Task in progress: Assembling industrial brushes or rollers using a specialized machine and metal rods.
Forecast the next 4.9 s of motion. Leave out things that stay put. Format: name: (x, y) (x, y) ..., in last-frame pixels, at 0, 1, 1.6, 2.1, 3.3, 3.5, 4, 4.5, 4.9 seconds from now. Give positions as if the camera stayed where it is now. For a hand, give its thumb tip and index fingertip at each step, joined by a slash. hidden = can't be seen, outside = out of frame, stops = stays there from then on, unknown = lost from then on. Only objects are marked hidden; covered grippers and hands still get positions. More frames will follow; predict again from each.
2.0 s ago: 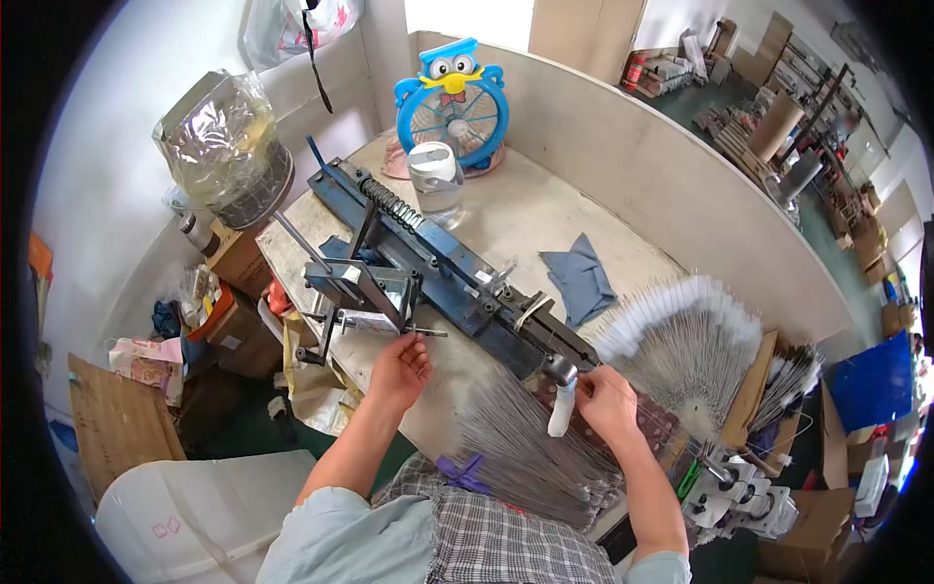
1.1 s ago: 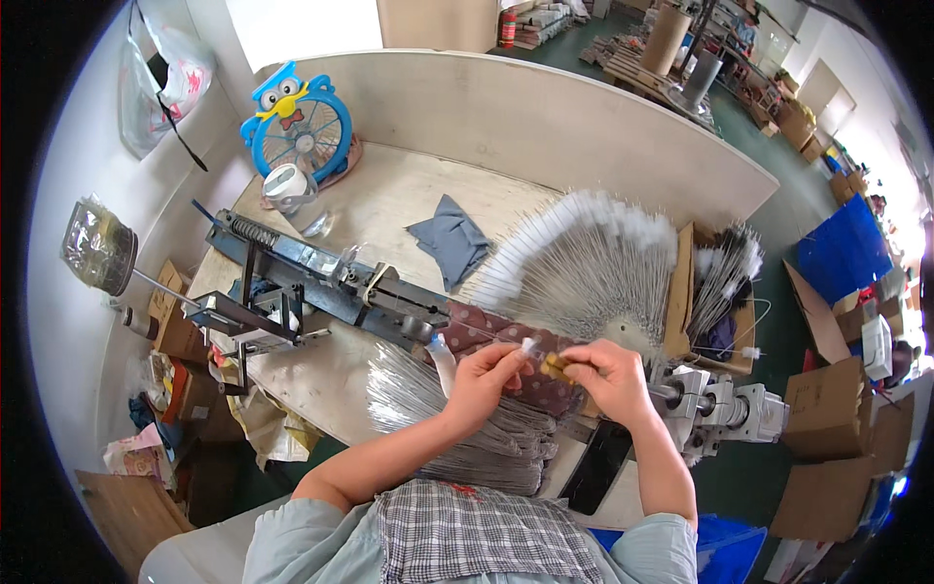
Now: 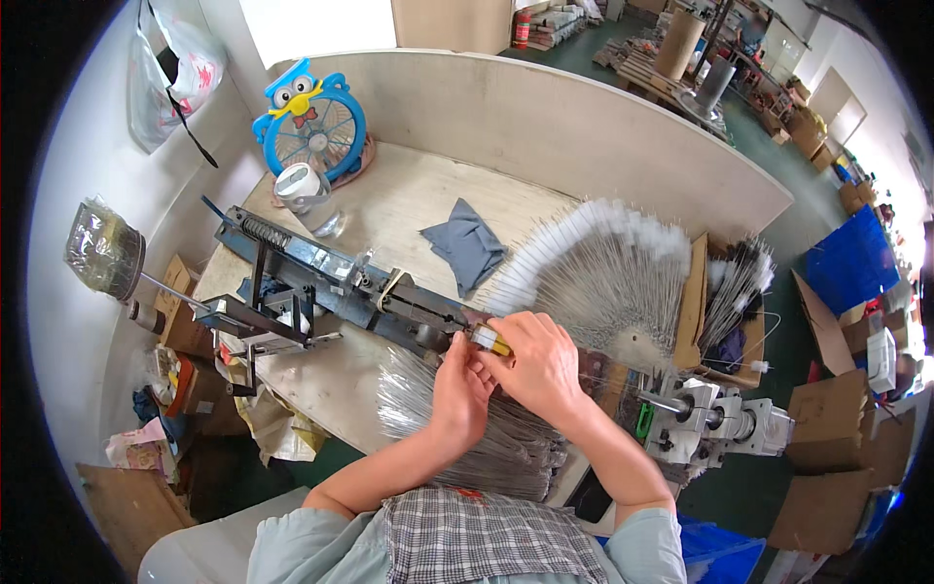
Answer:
small yellow brass block: (499, 347) (487, 325) (488, 324) (488, 324) (487, 340) stops
white clamp lever handle: (464, 373) (464, 373) (464, 373) (464, 373) (464, 373) (464, 373) (464, 373) (402, 356) (403, 350)
black bristle dispenser lever: (250, 371) (250, 371) (250, 371) (250, 371) (250, 371) (233, 359) (252, 371) stops
white bristle tuft: (483, 336) (474, 343) (472, 338) (479, 340) (528, 347) (528, 347) (528, 347) (528, 347) hidden
thin metal wire rod: (578, 370) (578, 370) (578, 370) (578, 370) (578, 370) (578, 370) (578, 370) (578, 370) (606, 391)
thin metal wire rod: hidden hidden hidden hidden hidden hidden hidden (520, 410) (646, 326)
left hand: (455, 336)/(487, 332) (476, 342)/(490, 340) (478, 342)/(489, 342) (492, 345)/(493, 340) (310, 358)/(323, 353) (221, 361)/(233, 365) (371, 373)/(386, 370) (385, 331)/(420, 361) (579, 426)/(578, 417)
right hand: (489, 356)/(497, 330) (504, 355)/(499, 335) (498, 351)/(497, 330) (512, 356)/(511, 335) (557, 435)/(550, 421) (560, 439)/(557, 436) (581, 439)/(569, 424) (586, 440)/(580, 422) (692, 375)/(687, 360)

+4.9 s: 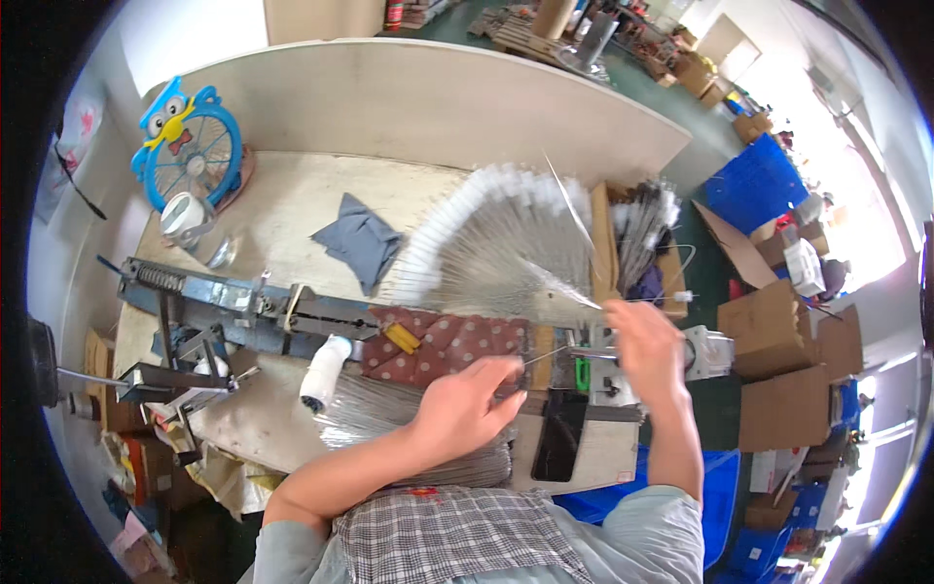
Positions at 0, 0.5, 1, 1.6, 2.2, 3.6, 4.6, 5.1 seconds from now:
small yellow brass block: (401, 337) (401, 337) (401, 337) (401, 337) (409, 363) (441, 323) (419, 322) (403, 322)
white clamp lever handle: (324, 372) (324, 372) (317, 374) (393, 378) stops
thin metal wire rod: (562, 286) (513, 332) (504, 346) (541, 349) (462, 346) stops
left hand: (521, 399)/(516, 391) (487, 338)/(494, 315) (322, 379)/(337, 382) (394, 366)/(395, 367) (252, 385)/(265, 387) (392, 341)/(404, 342) (390, 340)/(399, 334) (402, 341)/(402, 333)
right hand: (620, 324)/(611, 311) (545, 352)/(544, 347) (379, 336)/(387, 332) (426, 343)/(426, 337) (418, 371)/(424, 363) (460, 327)/(464, 319) (417, 342)/(412, 321) (422, 348)/(414, 329)

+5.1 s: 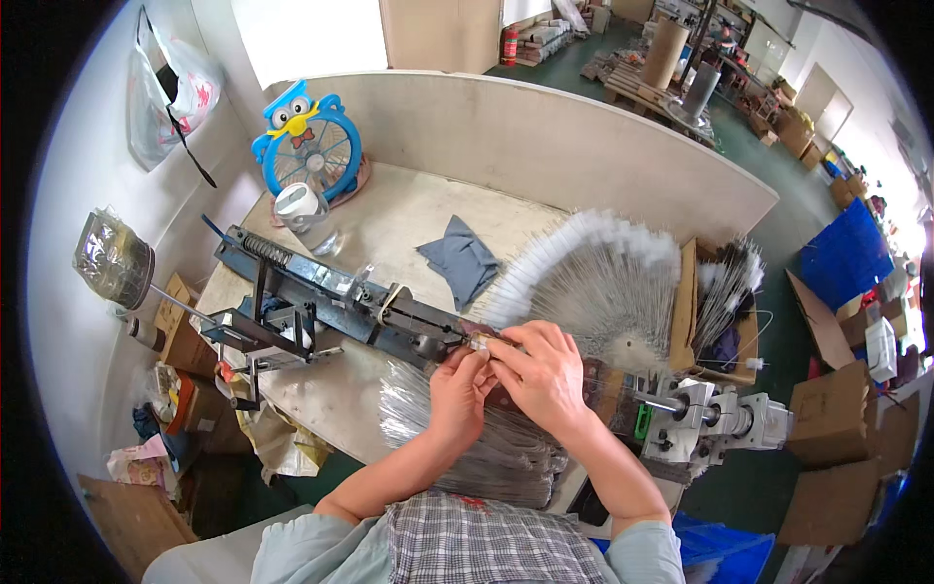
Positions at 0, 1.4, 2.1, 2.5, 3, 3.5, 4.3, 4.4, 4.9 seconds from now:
small yellow brass block: (489, 336) (488, 335) (488, 335) (497, 364) stops
white clamp lever handle: (461, 385) (461, 385) (461, 385) (461, 385) (461, 385) (461, 385) (422, 366) (416, 363) (409, 362)
white bristle tuft: (479, 345) (484, 347) (487, 345) (497, 350) (497, 350) (497, 350) (497, 350) (497, 350) (507, 372)
thin metal wire rod: (598, 385) hidden hidden (557, 376) (580, 378) stops
thin metal wire rod: hidden hidden hidden hidden hidden hidden (527, 424) (598, 424) (593, 316)
left hand: (483, 353)/(485, 347) (480, 353)/(484, 346) (483, 353)/(485, 346) (432, 346)/(483, 350) (394, 373)/(403, 362) (227, 376)/(239, 379) (397, 352)/(432, 382) (396, 369)/(441, 396) (587, 380)/(585, 377)
right hand: (500, 363)/(497, 344) (501, 362)/(499, 343) (506, 365)/(506, 344) (525, 381)/(528, 367) (549, 426)/(547, 414) (562, 448)/(561, 438) (602, 443)/(597, 425) (662, 426)/(660, 408) (643, 370)/(643, 357)

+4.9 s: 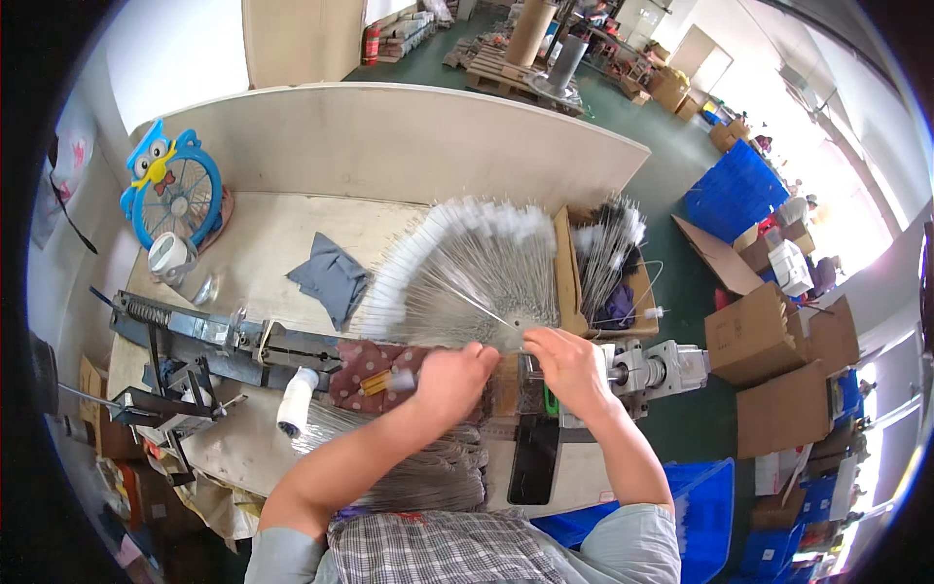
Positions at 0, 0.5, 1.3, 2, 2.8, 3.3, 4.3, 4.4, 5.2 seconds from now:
small yellow brass block: (376, 383) (376, 383) (376, 383) (392, 394) (411, 354) (421, 378) (383, 367) (381, 366) (361, 354)
white clamp lever handle: (298, 401) (298, 401) (362, 405) (354, 406) stops
white bristle tuft: hidden hidden hidden hidden (353, 399) (382, 360) (360, 364) (357, 359) (360, 370)
thin metal wire rod: (474, 302) (434, 369) (489, 363) (405, 356) (405, 356) (405, 356) hidden hidden hidden
left hand: (483, 367)/(480, 365) (370, 427)/(370, 415) (367, 394)/(362, 410) (265, 397)/(271, 396) (359, 406)/(367, 408) (379, 367)/(387, 369) (359, 367)/(371, 360) stops
right hand: (536, 345)/(533, 333) (388, 378)/(392, 373) (363, 359)/(367, 357) (401, 399)/(404, 395) (438, 358)/(434, 345) (440, 378)/(435, 365) (382, 368)/(380, 345) (386, 372)/(381, 355) (394, 375)/(384, 356)

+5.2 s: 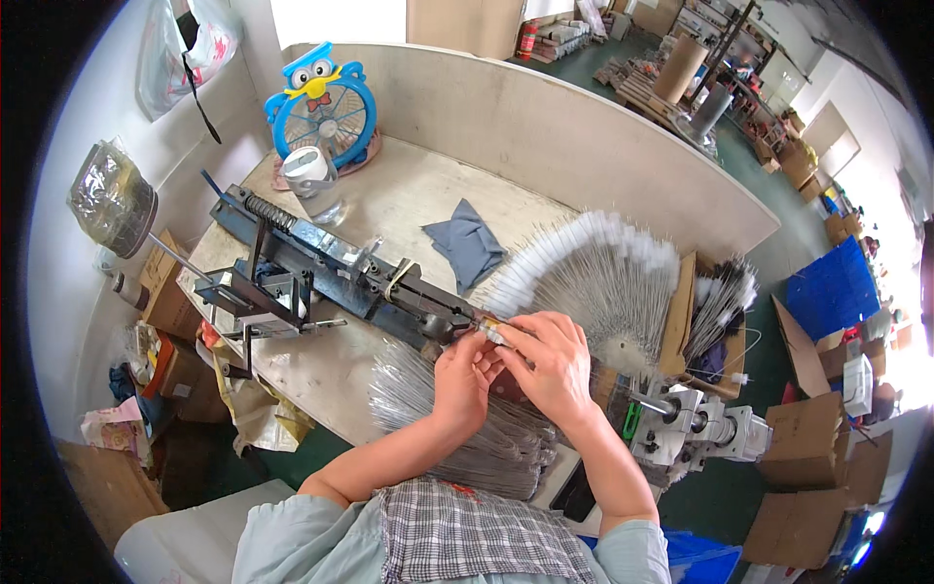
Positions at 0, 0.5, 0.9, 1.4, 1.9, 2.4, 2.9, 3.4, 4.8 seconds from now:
small yellow brass block: (489, 321) (492, 321) (494, 320) (500, 341) (500, 341) (500, 341) (500, 341) (500, 341) hidden
white bristle tuft: (492, 334) (489, 333) (493, 332) (515, 336) (515, 336) (515, 336) (515, 336) (515, 336) hidden
thin metal wire rod: hidden hidden hidden hidden hidden hidden hidden (505, 414) (560, 366)
left hand: (479, 334)/(485, 335) (470, 331)/(485, 330) (484, 337)/(488, 339) (460, 329)/(481, 334) (448, 337)/(480, 336) (215, 337)/(232, 347) (304, 357)/(316, 354) (449, 320)/(469, 343) (426, 374)/(430, 371)
right hand: (508, 352)/(506, 331) (495, 348)/(494, 323) (508, 350)/(513, 330) (520, 363)/(526, 345) (532, 381)/(537, 362) (502, 434)/(510, 425) (556, 429)/(551, 425) (569, 432)/(564, 417) (475, 329)/(479, 325)

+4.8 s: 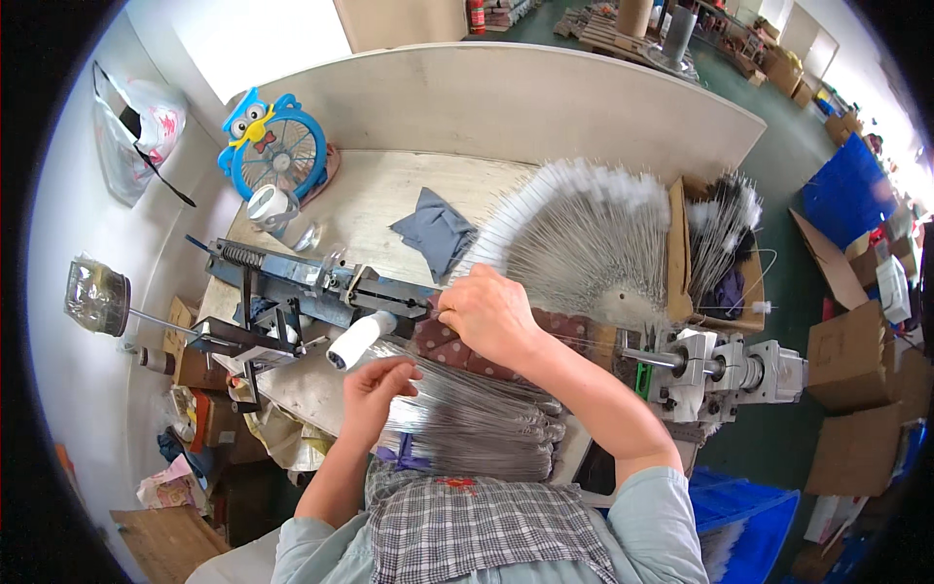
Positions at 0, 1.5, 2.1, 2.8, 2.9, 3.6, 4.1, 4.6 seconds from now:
small yellow brass block: hidden (460, 344) (513, 317) (459, 303) (466, 304) (456, 302) (449, 300) (460, 302)
white bristle tuft: hidden hidden (495, 323) (448, 311) (452, 310) (452, 309) (451, 312) (459, 311)
thin metal wire rod: (547, 334) (515, 324) (515, 324) (515, 324) hidden hidden hidden hidden
left hand: (408, 371)/(415, 366) (302, 351)/(313, 354) (487, 337)/(500, 342) (446, 320)/(457, 325) (445, 319)/(459, 326) (448, 321)/(457, 317) (452, 322)/(453, 315) (457, 320)/(458, 318)
right hand: (444, 315)/(449, 311) (477, 349)/(470, 338) (529, 323)/(526, 309) (471, 308)/(473, 300) (476, 307)/(480, 308) (468, 328)/(465, 308) (474, 332)/(468, 309) (482, 329)/(476, 309)

